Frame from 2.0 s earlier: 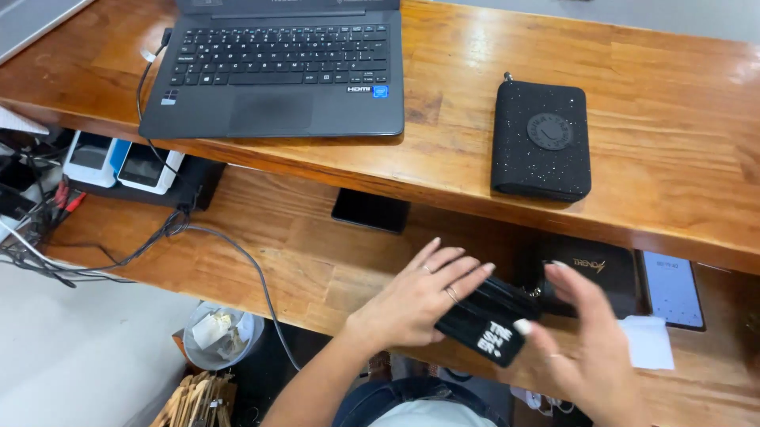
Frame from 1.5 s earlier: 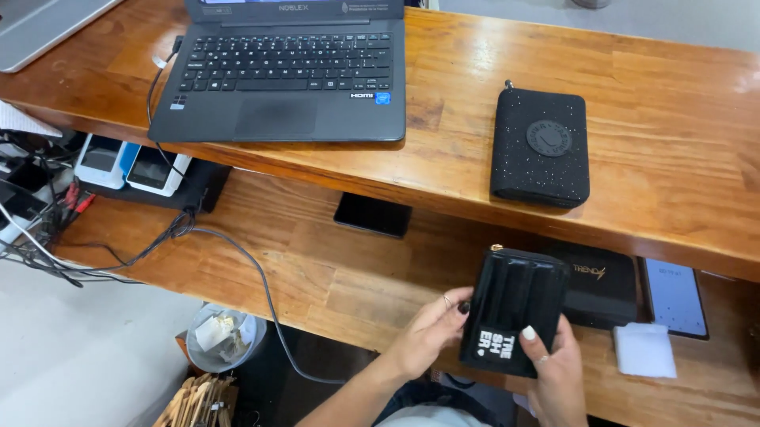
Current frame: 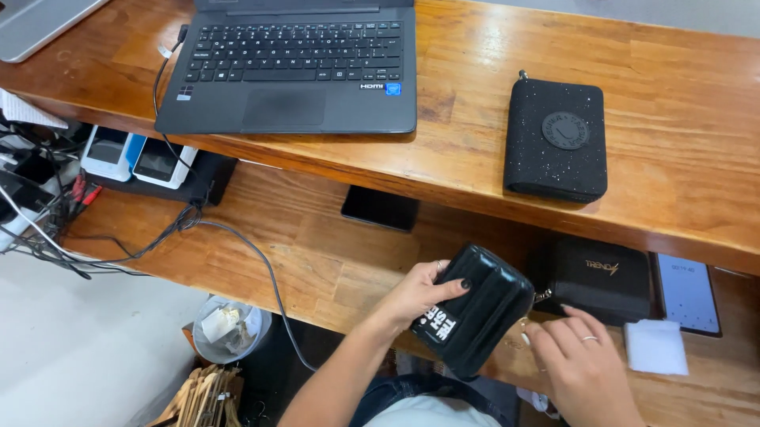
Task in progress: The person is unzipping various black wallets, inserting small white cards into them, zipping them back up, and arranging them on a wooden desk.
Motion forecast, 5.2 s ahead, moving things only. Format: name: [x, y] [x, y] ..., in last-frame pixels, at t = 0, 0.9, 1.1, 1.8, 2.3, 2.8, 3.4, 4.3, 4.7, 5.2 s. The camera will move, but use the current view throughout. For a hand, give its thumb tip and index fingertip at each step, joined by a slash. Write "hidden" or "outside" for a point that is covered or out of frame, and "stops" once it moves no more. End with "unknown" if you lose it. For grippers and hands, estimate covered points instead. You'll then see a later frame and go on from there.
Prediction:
glossy black wallet with white TRESHER patch: [475, 310] [483, 305] [488, 312] [502, 322] [505, 313] [493, 308] [502, 297] [480, 303] [516, 373] [516, 366]
white foam insert: hidden hidden hidden [506, 329] [532, 339] [735, 388] [701, 372] stops
left hand: [469, 286]/[473, 279] [467, 281]/[466, 257] [486, 313]/[475, 258] [496, 333]/[463, 258] [512, 336]/[465, 255] [494, 309]/[462, 249] [480, 294]/[457, 252] [476, 301]/[480, 292] [500, 385]/[517, 359] [500, 387]/[500, 357]
right hand: [531, 340]/[531, 334] [501, 355]/[500, 313] [491, 368]/[487, 324] [493, 367]/[520, 307] [541, 357]/[566, 332] [739, 416]/outside [507, 345]/[539, 300] [530, 349]/[530, 348] [575, 332]/[575, 326] [584, 310]/[558, 274]

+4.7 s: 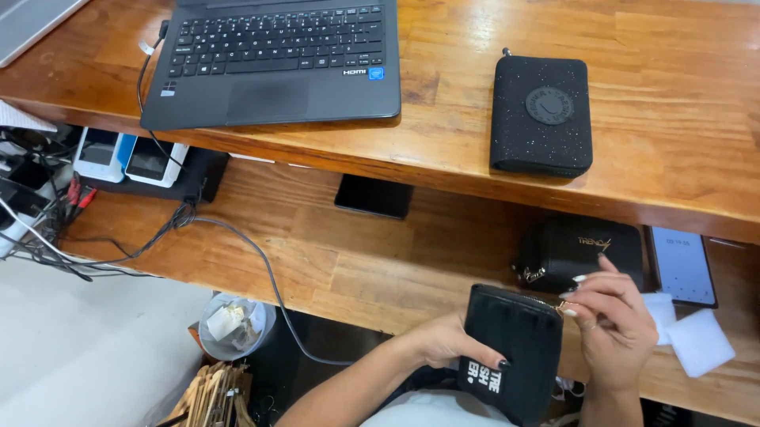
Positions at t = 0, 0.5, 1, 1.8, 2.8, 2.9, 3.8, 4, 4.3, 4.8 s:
glossy black wallet with white TRESHER patch: [513, 350] [514, 343] [512, 290] [491, 97] stops
speckled black wallet with round smiley patch: [541, 115] [541, 115] [541, 115] [597, 113] [589, 111] stops
black wallet with gold TRENDY logo: [590, 249] [590, 249] [590, 249] [590, 249] [572, 252] [549, 270] [466, 308] [458, 332] [451, 329] [460, 283]
left hand: [498, 363]/[514, 337] [497, 364]/[497, 335] [482, 321]/[454, 238] [472, 102]/[450, 63] [503, 380]/[505, 327] [515, 357]/[509, 299] [471, 322]/[465, 288] [474, 335]/[455, 316] [471, 319]/[459, 311] [444, 251]/[453, 258]
right hand: [569, 306]/[569, 301] [575, 283]/[550, 249] [530, 312]/[551, 264] [573, 161]/[579, 127] [572, 291]/[592, 219] [533, 312]/[580, 239] [481, 303]/[469, 282] [496, 313]/[480, 290] [501, 298]/[495, 294] [495, 334]/[495, 331]

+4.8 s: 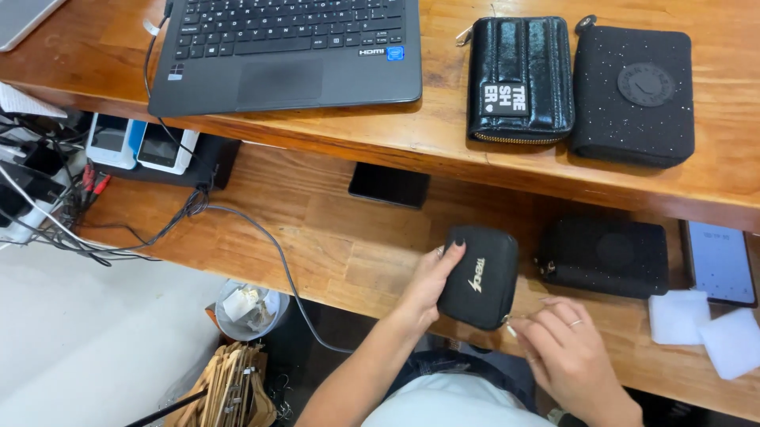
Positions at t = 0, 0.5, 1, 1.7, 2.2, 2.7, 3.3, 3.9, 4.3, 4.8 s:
black wallet with gold TRENDY logo: [479, 278] [496, 279] [496, 298] [497, 295] [513, 292] [485, 268] [489, 280] [519, 349] [519, 319] [654, 178]
left hand: [462, 243]/[471, 249] [471, 248]/[493, 259] [496, 291]/[470, 236] [470, 305]/[469, 227] [508, 302]/[478, 235] [487, 276]/[484, 260] [482, 277]/[488, 269] [491, 366]/[503, 337] [520, 317]/[501, 279] [498, 305]/[502, 287]
right hand: [515, 331]/[515, 328] [535, 364]/[515, 352] [491, 365]/[480, 304] [524, 370]/[559, 307] [536, 312]/[541, 288] [490, 331]/[493, 323] [521, 325]/[530, 328] [523, 318]/[526, 314] [582, 324]/[604, 269] unknown

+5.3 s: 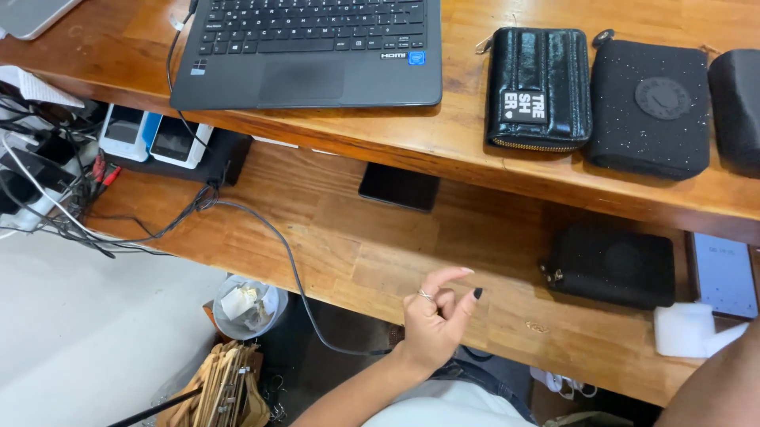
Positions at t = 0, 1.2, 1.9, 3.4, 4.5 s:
black wallet with gold TRENDY logo: [739, 110] [753, 119] stops
speckled black wallet with round patch: [613, 264] [524, 307] [509, 345] [509, 301] [524, 307]
white foam insert: hidden hidden hidden [506, 281] [522, 307]
left hand: [470, 294]/[467, 273] [512, 314]/[516, 296] [503, 322]/[512, 291] [507, 299]/[496, 251] [512, 326]/[490, 243]
right hand: [758, 353]/[759, 361] [565, 322]/[592, 262] [554, 301]/[551, 291] [511, 352]/[508, 315] [552, 320]/[560, 311]

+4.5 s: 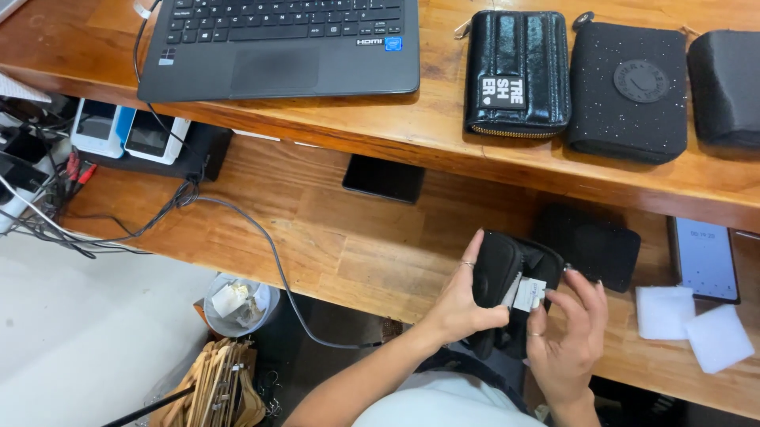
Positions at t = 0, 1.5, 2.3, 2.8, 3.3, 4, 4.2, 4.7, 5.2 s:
speckled black wallet with round patch: [513, 291] [517, 295] [516, 294] [482, 262] [532, 340] [517, 314] [517, 303] [551, 300] [729, 283]
left hand: [501, 311]/[479, 228] [493, 323]/[474, 240] [502, 298]/[503, 268] [467, 251]/[473, 245] [524, 346]/[534, 299] [522, 306]/[515, 278] [523, 289]/[512, 257] [547, 334]/[537, 292] [525, 322]/[527, 311]
right hand: [542, 304]/[550, 294] [515, 318]/[561, 291] [553, 332]/[571, 296] [514, 333]/[513, 320] [592, 330]/[587, 322] [634, 327]/[647, 308] [547, 332]/[558, 292] [561, 336]/[587, 304] [624, 342]/[661, 300]

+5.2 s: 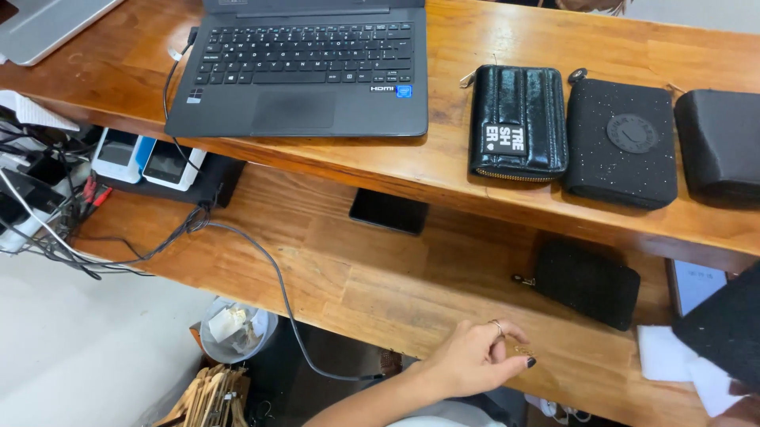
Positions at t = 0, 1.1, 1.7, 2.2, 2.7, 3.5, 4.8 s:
speckled black wallet with round patch: [724, 326] [484, 354] [486, 286] [497, 304] [504, 307] [494, 310] [485, 290]
white foam insert: hidden hidden hidden hidden [483, 301] [642, 356] [585, 355]
left hand: [525, 360]/[526, 348] [489, 347]/[506, 329] [469, 268]/[479, 276] [478, 284]/[473, 257] [477, 313]/[461, 243] [480, 298]/[468, 254] [474, 285]/[477, 276]
right hand: [624, 383]/[659, 340] [529, 313]/[533, 315] [470, 356]/[483, 362] [514, 340]/[506, 313] [499, 345]/[516, 305] [622, 371]/[702, 360] [498, 352]/[507, 348]

